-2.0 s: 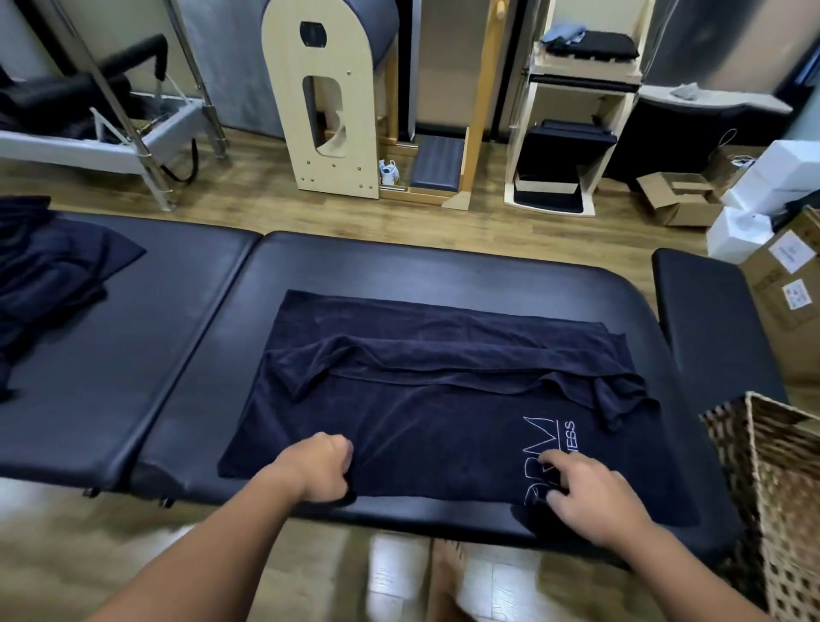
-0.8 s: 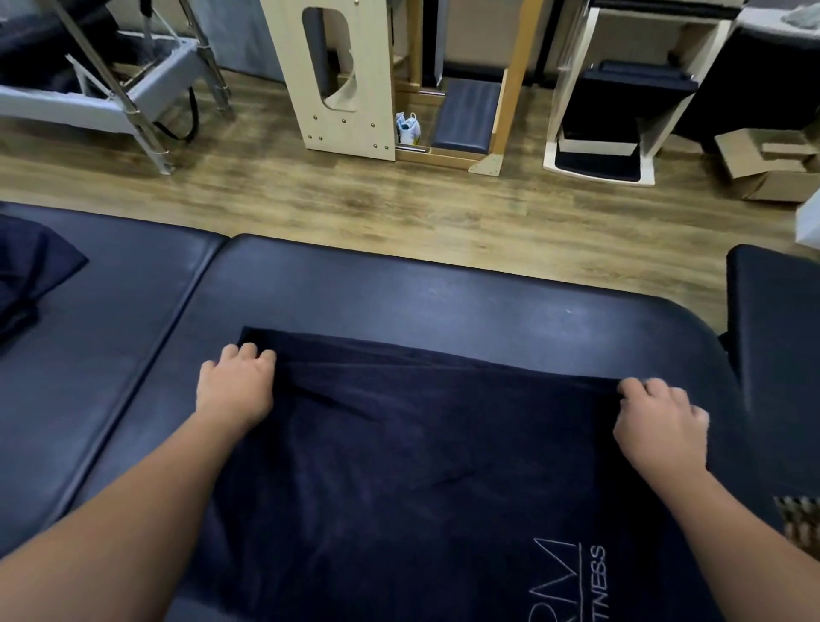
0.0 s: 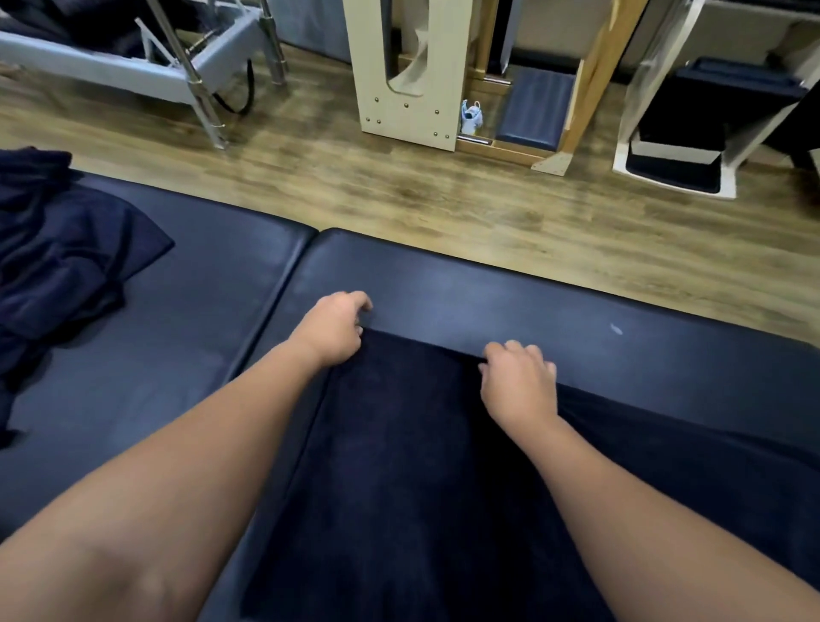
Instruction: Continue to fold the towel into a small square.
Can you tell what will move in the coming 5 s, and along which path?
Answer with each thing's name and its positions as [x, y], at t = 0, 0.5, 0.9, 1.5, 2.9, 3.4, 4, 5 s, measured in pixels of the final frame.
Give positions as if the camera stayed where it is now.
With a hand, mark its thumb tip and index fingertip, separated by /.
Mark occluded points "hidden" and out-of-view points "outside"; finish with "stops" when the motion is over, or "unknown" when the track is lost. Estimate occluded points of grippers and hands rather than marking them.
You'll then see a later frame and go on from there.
dark blue towel with white logo: [519, 513] [460, 527] [431, 522] [527, 580] [773, 619] outside outside outside
left hand: [353, 329]/[365, 314] [334, 457]/[296, 449] [293, 530]/[260, 533] [352, 596]/[349, 565] outside/[585, 584] [739, 578]/[713, 494] [677, 549]/[647, 486] outside
right hand: [486, 360]/[491, 363] [369, 343]/[379, 338] [349, 360]/[322, 353] [445, 345]/[433, 346] outside outside [754, 564]/[784, 485] outside

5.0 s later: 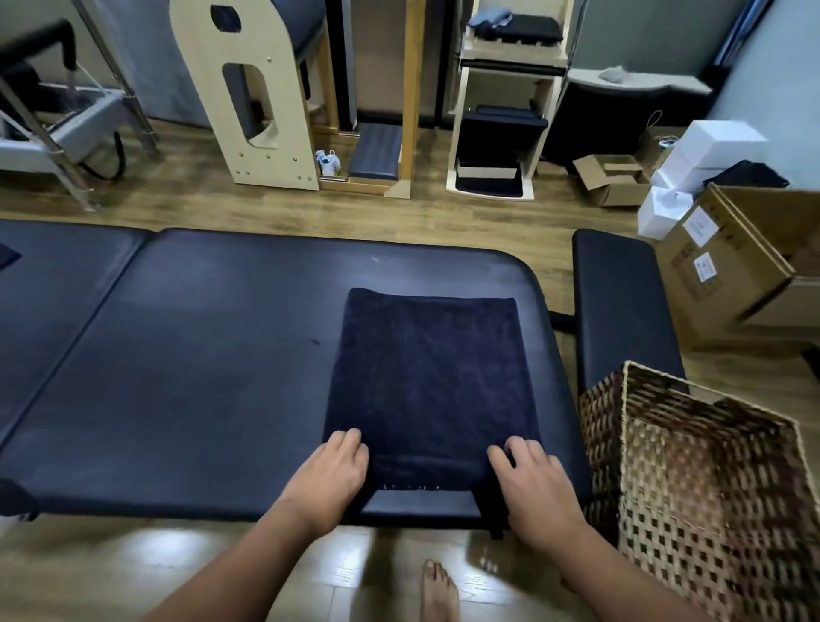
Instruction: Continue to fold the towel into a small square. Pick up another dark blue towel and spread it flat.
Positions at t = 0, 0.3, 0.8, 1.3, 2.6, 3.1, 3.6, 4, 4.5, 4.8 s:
dark blue towel with white logo: [433, 385] [431, 380] [435, 331] [427, 333] [463, 263] [446, 254] stops
left hand: [317, 502]/[347, 474] [328, 449]/[350, 437] [339, 272]/[343, 267] [393, 304]/[380, 281] [419, 281]/[411, 244] [331, 372]/[314, 371] outside outside outside outside
right hand: [528, 536]/[501, 472] [529, 484]/[516, 454] [511, 300]/[502, 290] [454, 310]/[469, 286] [468, 276]/[491, 248] [388, 359]/[401, 341] outside/[279, 597] outside outside outside

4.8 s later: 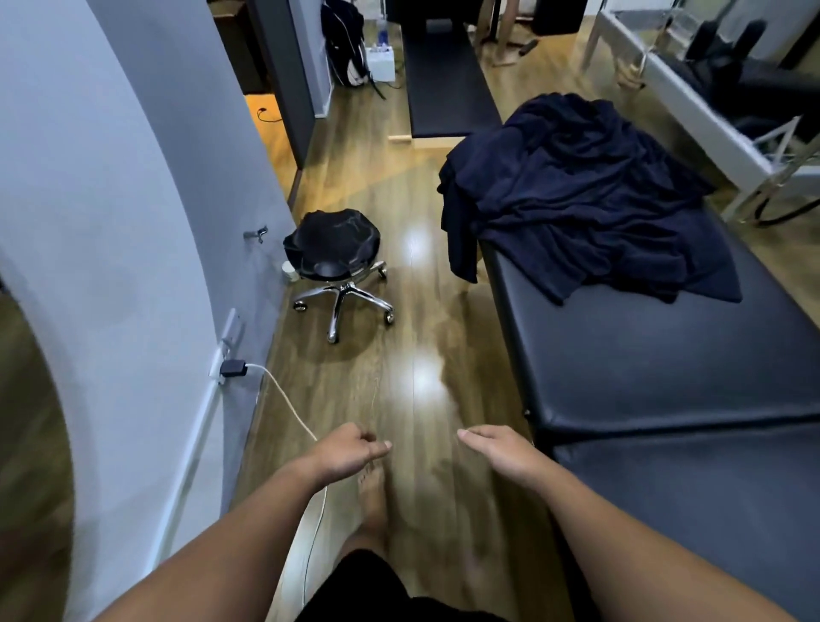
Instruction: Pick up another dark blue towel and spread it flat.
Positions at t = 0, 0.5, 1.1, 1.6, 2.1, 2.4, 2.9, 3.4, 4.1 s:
dark blue towel with white logo: [583, 199] [583, 199] [572, 213] [571, 223] [573, 230] [573, 226] [584, 228] [622, 254] [619, 380]
left hand: [390, 443]/[375, 458] [415, 291]/[398, 305] [517, 196]/[508, 201] [536, 182]/[532, 178] [555, 154]/[557, 153] [581, 156]/[576, 156] [605, 197]/[599, 188] [690, 305]/[678, 286] [781, 386]/outside
right hand: [458, 430]/[462, 431] [469, 287]/[481, 303] [570, 219]/[584, 222] [591, 208]/[589, 205] [574, 219]/[590, 229] [630, 210]/[629, 209] [667, 283]/[669, 279] outside [729, 477]/[730, 511]

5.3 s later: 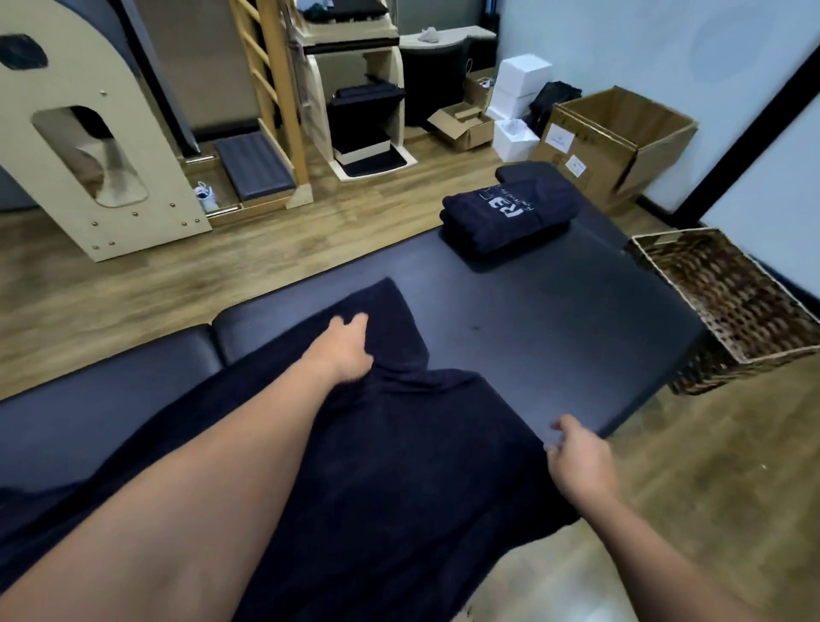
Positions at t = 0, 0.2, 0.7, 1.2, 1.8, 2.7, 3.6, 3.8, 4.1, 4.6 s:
dark blue towel with white logo: [346, 475] [343, 475] [385, 429] [425, 379] [434, 340] [387, 382] [328, 485] [328, 485] [327, 504] [307, 512]
left hand: [368, 356]/[365, 322] [371, 416]/[347, 393] [356, 352]/[359, 347] [412, 279]/[401, 285] [405, 218]/[398, 220] [442, 373]/[431, 344] outside/[366, 616] outside outside outside
right hand: [552, 448]/[556, 435] [502, 478]/[515, 451] [530, 403]/[510, 389] [553, 352]/[549, 345] [547, 352]/[535, 339] [574, 382]/[559, 338] [522, 517]/[511, 491] [528, 529]/[521, 514] [513, 506]/[511, 506] [518, 507]/[512, 504]

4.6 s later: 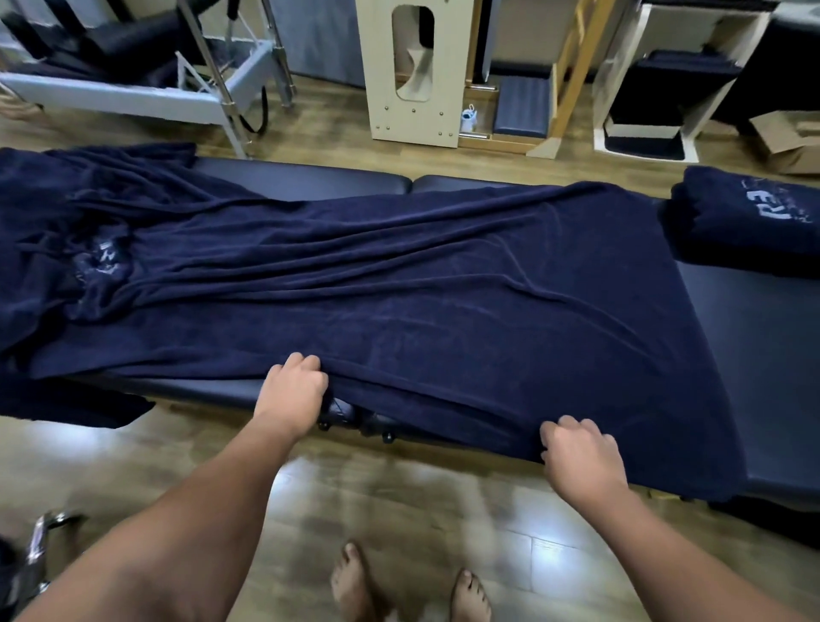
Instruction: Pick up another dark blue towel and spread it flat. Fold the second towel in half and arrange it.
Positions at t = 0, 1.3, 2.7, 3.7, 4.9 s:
dark blue towel with white logo: [397, 314] [365, 300] [391, 243] [485, 259] [356, 305]
left hand: [314, 386]/[319, 386] [306, 285]/[297, 291] [416, 220]/[415, 189] [429, 245]/[471, 187] [266, 390]/[255, 366]
right hand: [553, 448]/[550, 443] [417, 316]/[424, 321] [426, 207]/[433, 192] [567, 232]/[598, 217] [379, 399]/[398, 352]

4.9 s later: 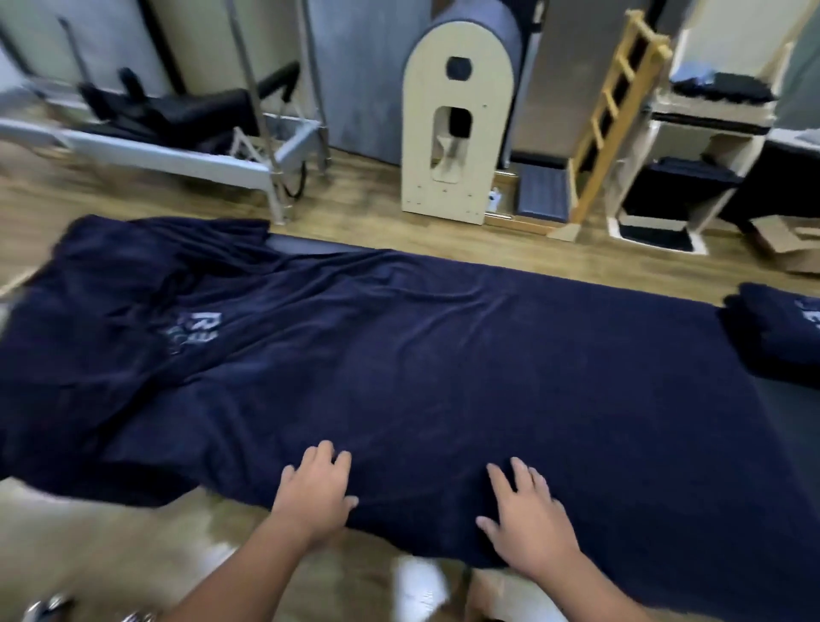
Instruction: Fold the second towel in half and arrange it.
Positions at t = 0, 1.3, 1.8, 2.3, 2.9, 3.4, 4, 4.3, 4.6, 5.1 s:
dark blue towel with white logo: [448, 404] [339, 322] [310, 305] [281, 305] [287, 308] [365, 326] [406, 363] [446, 385] [492, 395] [563, 410]
left hand: [358, 493]/[344, 464] [194, 296]/[203, 275] [194, 217]/[195, 194] [186, 244]/[183, 229] [224, 231]/[231, 224] [283, 268]/[305, 245] [378, 274]/[381, 235] [448, 279]/[432, 227] [528, 290]/[500, 234] [654, 312]/[618, 259]
right hand: [478, 513]/[492, 458] [252, 339]/[262, 332] [217, 323]/[236, 306] [133, 317]/[158, 316] [162, 324]/[163, 317] [305, 372]/[312, 370] [378, 460]/[371, 463] [478, 488]/[472, 495] [595, 527]/[585, 541] [743, 552]/[733, 568]

